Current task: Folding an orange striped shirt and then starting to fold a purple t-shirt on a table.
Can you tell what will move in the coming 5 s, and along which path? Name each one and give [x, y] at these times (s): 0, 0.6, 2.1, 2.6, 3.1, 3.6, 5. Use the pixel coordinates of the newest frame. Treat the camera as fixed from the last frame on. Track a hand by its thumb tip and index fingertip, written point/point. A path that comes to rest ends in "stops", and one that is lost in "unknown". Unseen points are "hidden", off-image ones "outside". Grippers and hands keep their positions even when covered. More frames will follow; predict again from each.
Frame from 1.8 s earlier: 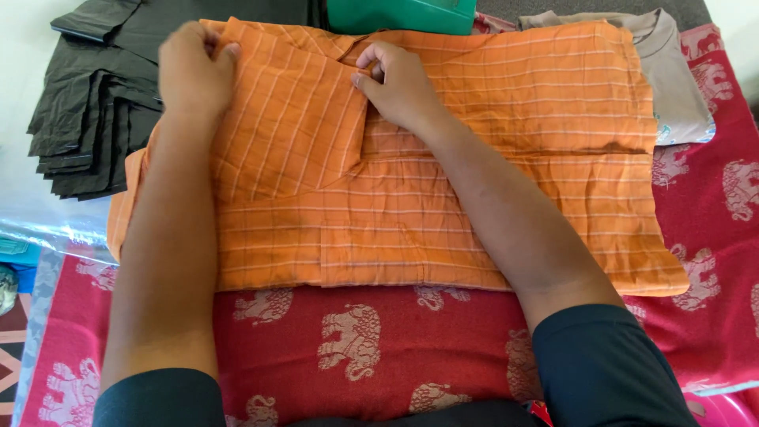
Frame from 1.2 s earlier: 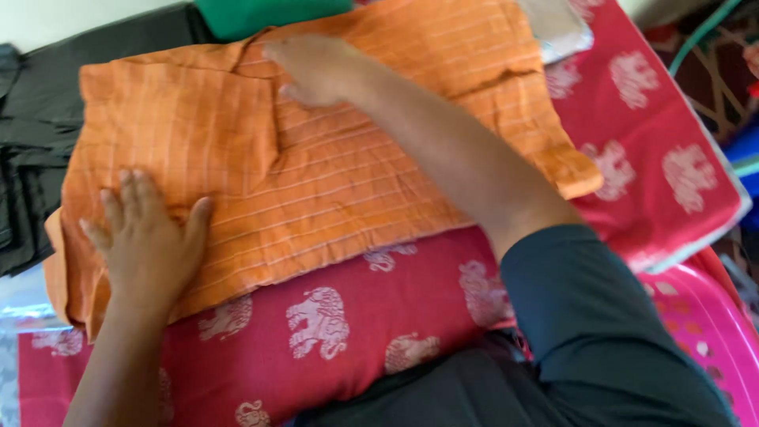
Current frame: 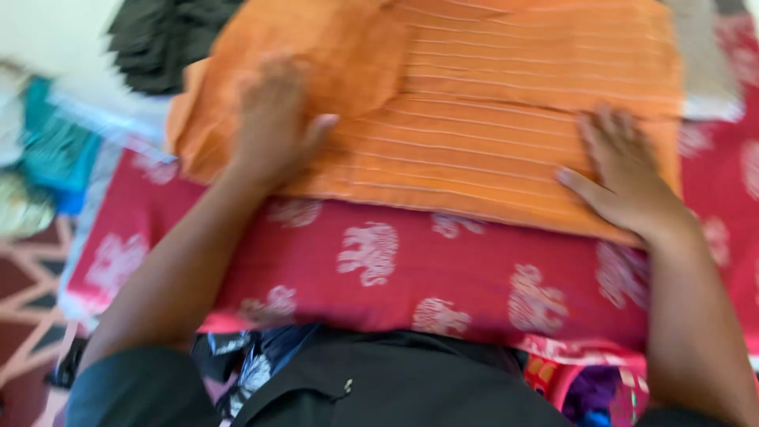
left hand: [329, 121]/[300, 62] [344, 137]/[315, 78] [372, 183]/[363, 94] [334, 108]/[293, 58] [325, 104]/[279, 55] [322, 107]/[274, 55] [338, 125]/[306, 67]
right hand: [563, 172]/[584, 115] [556, 203]/[591, 122] [566, 182]/[580, 129] [586, 160]/[648, 117] [586, 161]/[638, 116] [587, 165]/[638, 121] [508, 116]/[522, 87]

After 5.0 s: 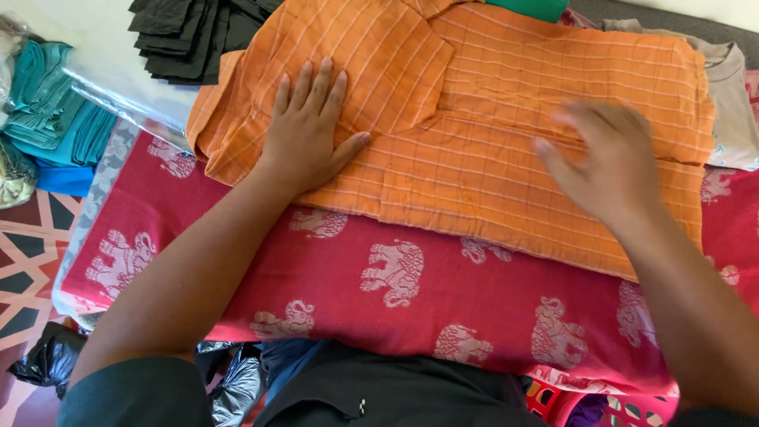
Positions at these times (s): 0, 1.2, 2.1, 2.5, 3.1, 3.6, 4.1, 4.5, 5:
orange striped shirt: [457, 125] [456, 125] [450, 111] [462, 110] [462, 109] [466, 113] [466, 113] [466, 113] [474, 118]
left hand: [365, 134]/[339, 72] [316, 75]/[335, 98] [289, 63]/[298, 67] [286, 81]/[289, 68] [333, 105]/[323, 63] [360, 133]/[321, 60] [326, 60]/[296, 55] [352, 9]/outside outside
right hand: [540, 144]/[558, 117] [343, 31]/outside [408, 150]/[419, 147] [416, 143]/[421, 142] [392, 165]/[400, 116] [540, 130]/[559, 90] [607, 109]/[642, 79] [674, 68]/[702, 28] [666, 57]/[685, 38]

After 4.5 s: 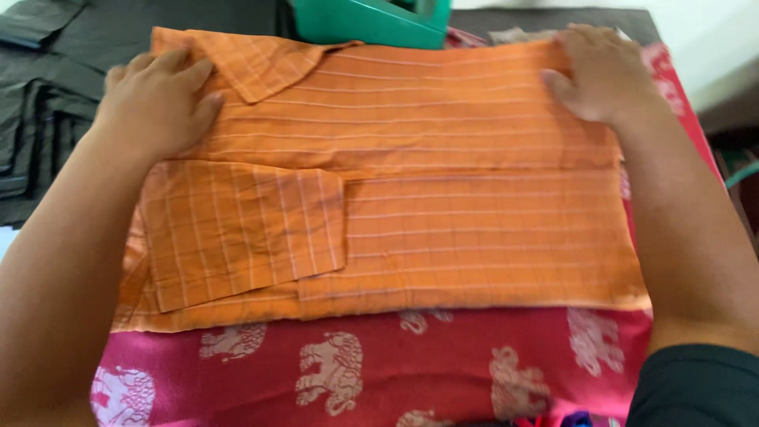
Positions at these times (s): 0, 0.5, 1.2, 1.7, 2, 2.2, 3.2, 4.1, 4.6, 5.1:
orange striped shirt: [374, 178] [376, 177] [375, 182] [370, 171] [366, 189] [370, 213] [371, 223] [368, 210] [377, 225] [379, 223]
left hand: [215, 96]/[203, 66] [216, 9]/[180, 6] [228, 35]/[169, 61] [160, 20]/[153, 23] [127, 64]/[124, 58] [116, 159]/[134, 142] [176, 252]/[178, 232] [175, 235]/[186, 205] [182, 250]/[188, 221] [180, 266]/[202, 240]
right hand: [550, 74]/[562, 33] [540, 65]/[551, 45] [552, 53]/[559, 45] [579, 43]/[583, 37] [625, 91]/[621, 76] [631, 137]/[632, 124] [617, 222]/[613, 205] [441, 238]/[447, 232] [298, 232]/[294, 225] [300, 359]/[307, 354]

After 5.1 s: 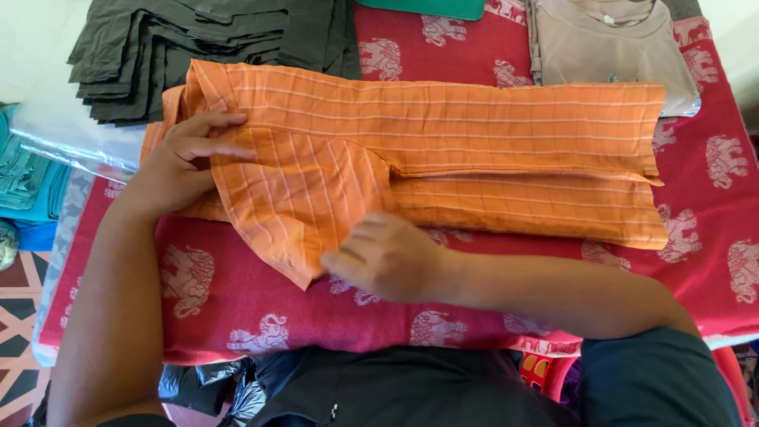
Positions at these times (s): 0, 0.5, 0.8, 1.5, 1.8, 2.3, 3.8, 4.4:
left hand: [230, 177]/[251, 155] [230, 204]/[249, 174] [224, 207]/[239, 190] [209, 146]/[189, 86] [215, 121]/[187, 93] [209, 125]/[204, 142] [202, 71]/[193, 82] [345, 107]/[335, 90]
right hand: [327, 261]/[332, 259] [346, 283]/[344, 279] [357, 295]/[350, 288] [513, 189]/[512, 165] [620, 175]/[626, 160] [631, 178]/[634, 166] [617, 183]/[627, 188] [498, 139]/[497, 122]

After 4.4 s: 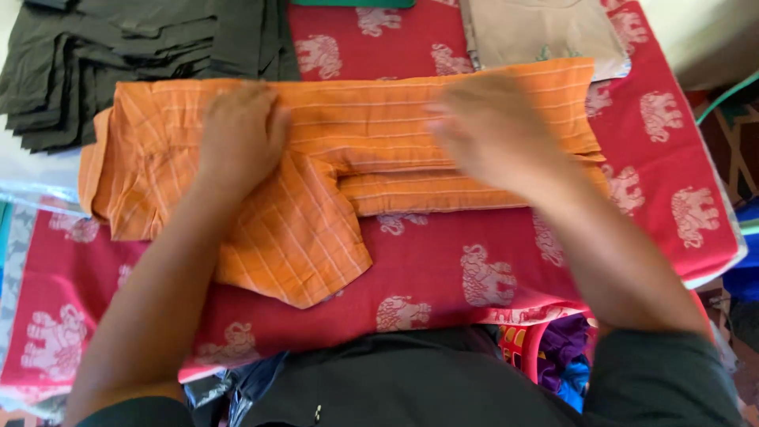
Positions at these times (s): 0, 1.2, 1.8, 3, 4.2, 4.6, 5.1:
orange striped shirt: [350, 148] [350, 148] [350, 148] [342, 152] [364, 157] [359, 152] [367, 155]
left hand: [284, 111]/[272, 96] [287, 130]/[242, 83] [242, 123]/[207, 75] [202, 264]/[231, 248] [234, 326]/[235, 317] [168, 167]/[178, 180] [177, 156]/[176, 156]
right hand: [434, 124]/[432, 108] [523, 108]/[554, 59] [518, 108]/[553, 62] [344, 240]/[333, 238] [372, 258]/[345, 250] [324, 150]/[334, 157] [332, 152]/[330, 101]

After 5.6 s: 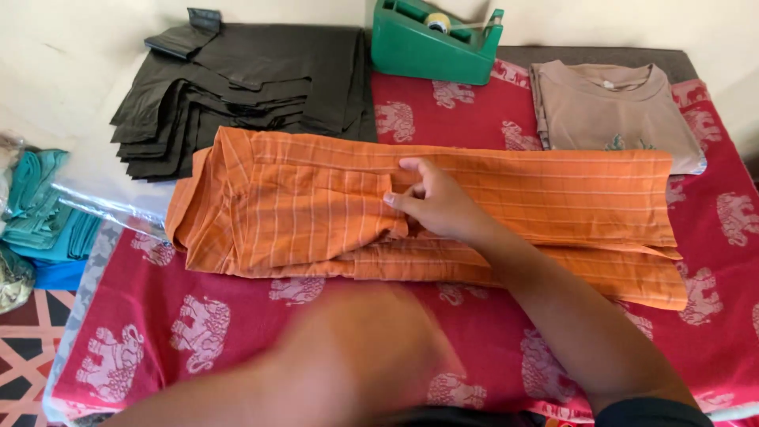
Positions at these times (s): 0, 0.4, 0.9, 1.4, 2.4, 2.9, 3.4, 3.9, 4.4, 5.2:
orange striped shirt: [421, 213] [421, 207] [411, 199] [403, 202] [406, 198] [402, 189] [402, 189] [402, 189] [408, 186] [391, 191]
left hand: [404, 372]/[418, 379] [419, 405]/[449, 398] [276, 151]/[258, 165] [306, 158]/[260, 126] [321, 174]/[283, 136] [386, 231]/[361, 158] [382, 232]/[371, 167] [383, 247]/[401, 202] [391, 247]/[415, 207] [394, 253]/[417, 212]
right hand: [392, 200]/[401, 166] [391, 206]/[402, 160] [390, 200]/[394, 175] [378, 182]/[373, 166] [396, 219]/[410, 170] [404, 196]/[419, 153] [596, 194]/[624, 156] [646, 193]/[676, 188] [660, 195]/[663, 214] [643, 196]/[657, 182]

